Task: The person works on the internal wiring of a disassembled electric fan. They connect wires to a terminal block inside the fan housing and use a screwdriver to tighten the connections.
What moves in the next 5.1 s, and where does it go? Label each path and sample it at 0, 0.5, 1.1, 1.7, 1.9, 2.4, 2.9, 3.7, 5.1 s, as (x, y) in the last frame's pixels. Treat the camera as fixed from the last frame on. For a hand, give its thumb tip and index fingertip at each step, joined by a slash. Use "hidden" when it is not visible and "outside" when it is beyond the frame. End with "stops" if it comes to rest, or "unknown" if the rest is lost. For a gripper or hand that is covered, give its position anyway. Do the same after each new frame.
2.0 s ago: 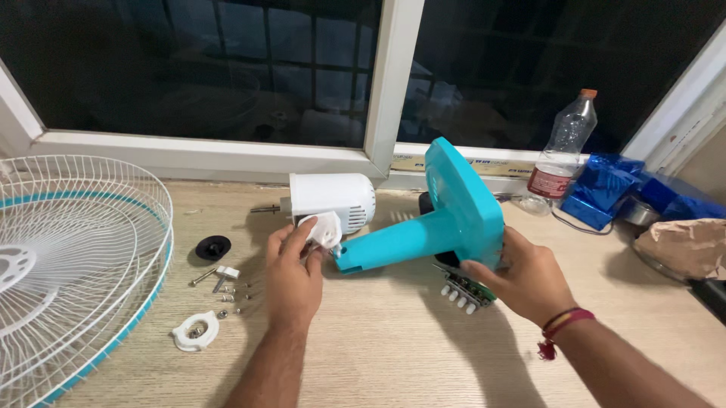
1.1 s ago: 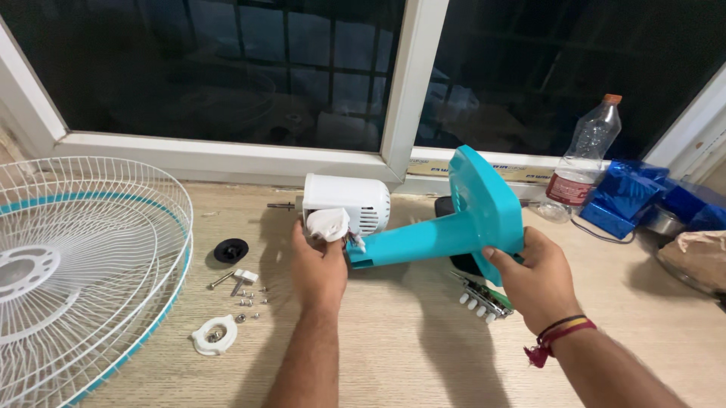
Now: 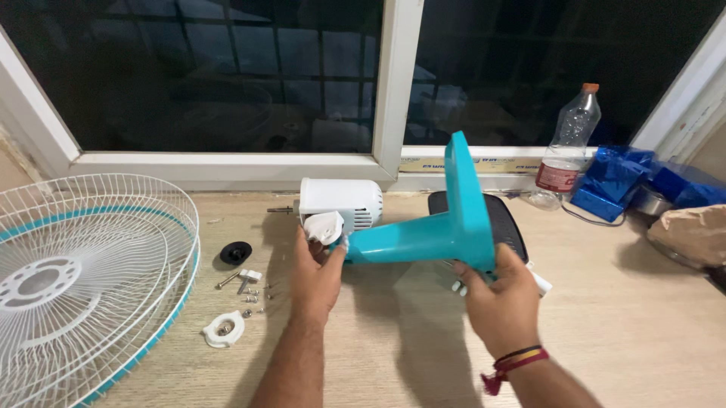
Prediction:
teal plastic fan base with neck: (454, 224) (449, 245) (408, 245) (401, 247) (402, 248) (404, 247) (401, 251) (421, 255) (375, 276)
black switch terminal block with white buttons: (459, 286) (459, 286) (459, 286) (469, 291) (472, 293) (503, 295) (513, 306) stops
left hand: (342, 247)/(308, 223) (348, 263)/(308, 235) (421, 316)/(371, 262) (403, 295)/(355, 257) (395, 286)/(348, 260) (367, 277)/(324, 259) (311, 250)/(273, 237) (322, 271)/(293, 223) (344, 326)/(308, 266)
right hand: (456, 265)/(465, 265) (443, 307)/(450, 291) (411, 311)/(406, 290) (422, 318)/(434, 280) (457, 293)/(464, 275) (489, 297)/(494, 286) (408, 327)/(418, 298) (417, 323)/(426, 312) (429, 303)/(440, 265)

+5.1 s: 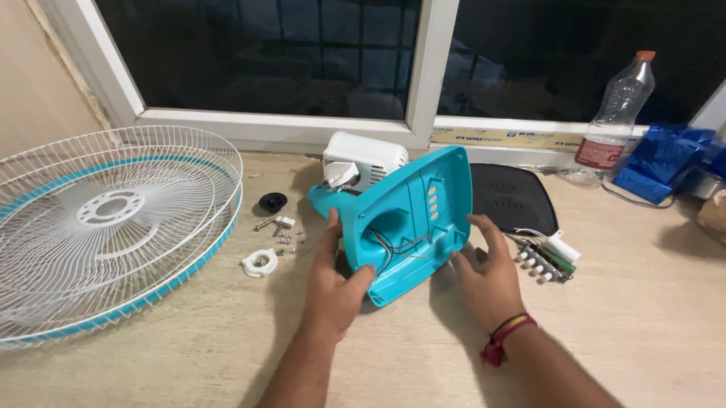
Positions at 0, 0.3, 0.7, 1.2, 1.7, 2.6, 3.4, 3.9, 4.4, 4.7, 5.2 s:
teal plastic fan base with neck: (403, 224) (383, 234) (377, 234) stops
black switch terminal block with white buttons: (539, 264) (539, 264) (530, 257) (480, 272) (493, 240) (417, 214) (417, 213) (417, 219) stops
left hand: (371, 266)/(341, 212) (334, 263)/(332, 232) (324, 253)/(321, 228) (319, 247)/(323, 233) (325, 252)/(326, 226) (324, 256)/(331, 236) stops
right hand: (453, 255)/(467, 221) (459, 260)/(461, 246) (528, 267)/(541, 254) (469, 282)/(481, 254) (471, 246)/(498, 213) (403, 220)/(429, 207) (403, 220)/(425, 211) (432, 249)/(435, 226) (412, 250)/(426, 241) stops

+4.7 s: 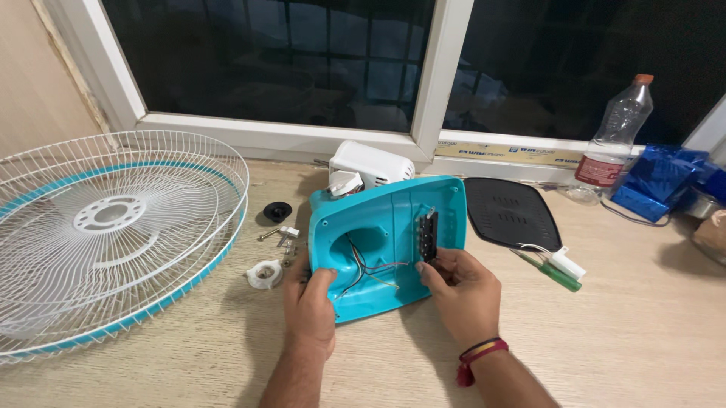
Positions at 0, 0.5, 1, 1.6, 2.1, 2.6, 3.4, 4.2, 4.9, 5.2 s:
teal plastic fan base with neck: (383, 247) (385, 247) (392, 240) (388, 239) (378, 231) (371, 237) (369, 236) (366, 240) stops
black switch terminal block with white buttons: (427, 235) (425, 235) (435, 230) (434, 230) (447, 222) (439, 229) (441, 224) (438, 231) stops
left hand: (332, 268)/(339, 249) (333, 268)/(338, 248) (364, 287)/(305, 250) (403, 297)/(371, 246) (425, 235)/(427, 192) (416, 223)/(418, 205) (426, 215)/(421, 199) (420, 217)/(420, 203) stops
right hand: (423, 265)/(432, 256) (426, 264)/(432, 254) (421, 256)/(437, 244) (419, 259)/(432, 253) (430, 263)/(432, 251) (426, 264)/(431, 249) (420, 265)/(427, 249) (416, 268)/(424, 263) (418, 273)/(424, 268) (417, 271)/(422, 271)

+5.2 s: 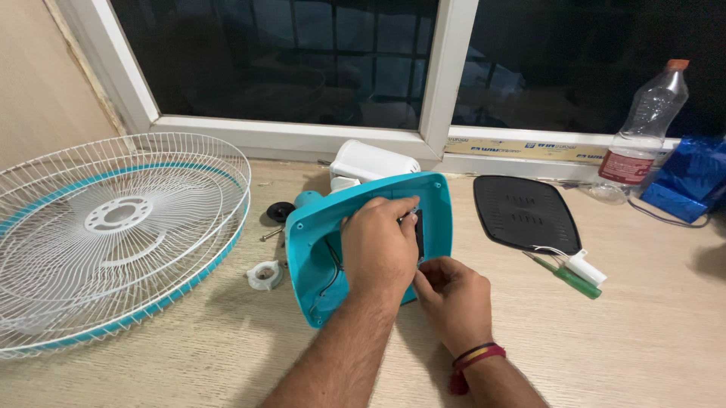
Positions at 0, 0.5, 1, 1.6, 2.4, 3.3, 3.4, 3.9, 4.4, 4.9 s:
teal plastic fan base with neck: (357, 240) (358, 240) (356, 236) (367, 239) (402, 241) (420, 241) (418, 242) (421, 246) (417, 246) (426, 243)
black switch terminal block with white buttons: (417, 232) (417, 233) (412, 229) (410, 257) stops
left hand: (414, 216)/(414, 201) (413, 217)/(415, 200) (405, 215)/(400, 192) (341, 287)/(350, 266) (354, 287)/(334, 246) (361, 267)/(348, 231) (362, 270)/(347, 234) (331, 285)/(313, 258) (284, 273)/(282, 266) (299, 261)/(297, 263)
right hand: (415, 272)/(421, 272) (414, 275)/(420, 272) (426, 267)/(447, 254) (437, 260)/(447, 254) (476, 258)/(489, 256) (496, 275)/(509, 271) (495, 278)/(508, 273) (391, 324)/(396, 324) (366, 309)/(371, 312) (376, 303)/(377, 308)

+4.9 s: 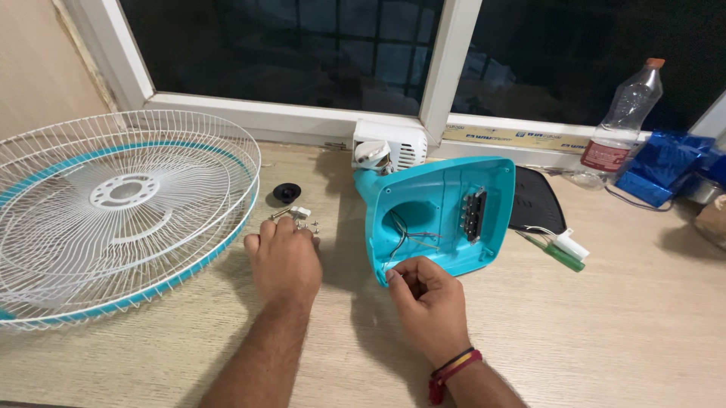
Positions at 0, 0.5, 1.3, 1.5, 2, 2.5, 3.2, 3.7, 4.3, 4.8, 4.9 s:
teal plastic fan base with neck: (437, 219) (432, 218) (426, 219) (426, 221) (427, 222) (426, 223) (420, 224) stops
left hand: (311, 240)/(308, 241) (371, 268)/(358, 275) (461, 288)/(466, 267) (475, 277)/(476, 256) (477, 271)/(472, 251) (474, 272)/(464, 246) (471, 271)/(467, 243) (466, 269)/(462, 241) stops
right hand: (391, 275)/(392, 280) (387, 285)/(385, 276) (501, 251)/(493, 251) (495, 252)/(488, 252) (481, 252)/(478, 247) (480, 248)/(477, 247) (478, 246)/(472, 243) (478, 245)/(471, 243) (477, 242)/(472, 241) stops

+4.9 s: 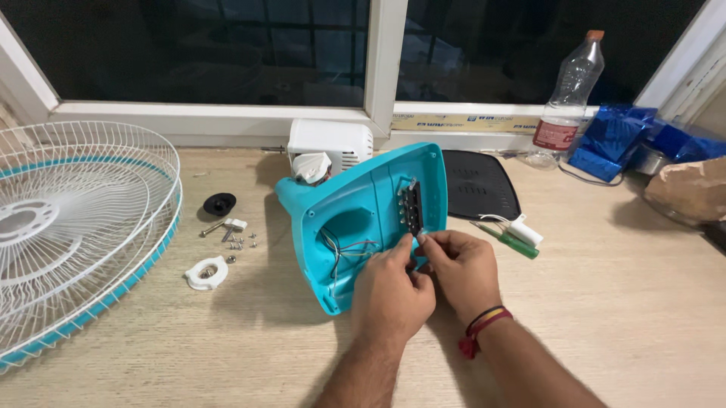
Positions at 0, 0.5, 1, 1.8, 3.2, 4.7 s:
green-handled screwdriver: (514, 243) (514, 243) (514, 243) hidden (452, 275) (453, 275)
left hand: (415, 273)/(409, 236) (415, 272)/(410, 239) (413, 273)/(411, 244) (405, 270)/(403, 233) (407, 246)/(401, 252) (408, 246)/(401, 254)
right hand: (422, 239)/(419, 242) (424, 238)/(418, 237) (424, 248)/(425, 239) (480, 238)/(486, 233) (444, 281)/(441, 267) (444, 277)/(437, 265)

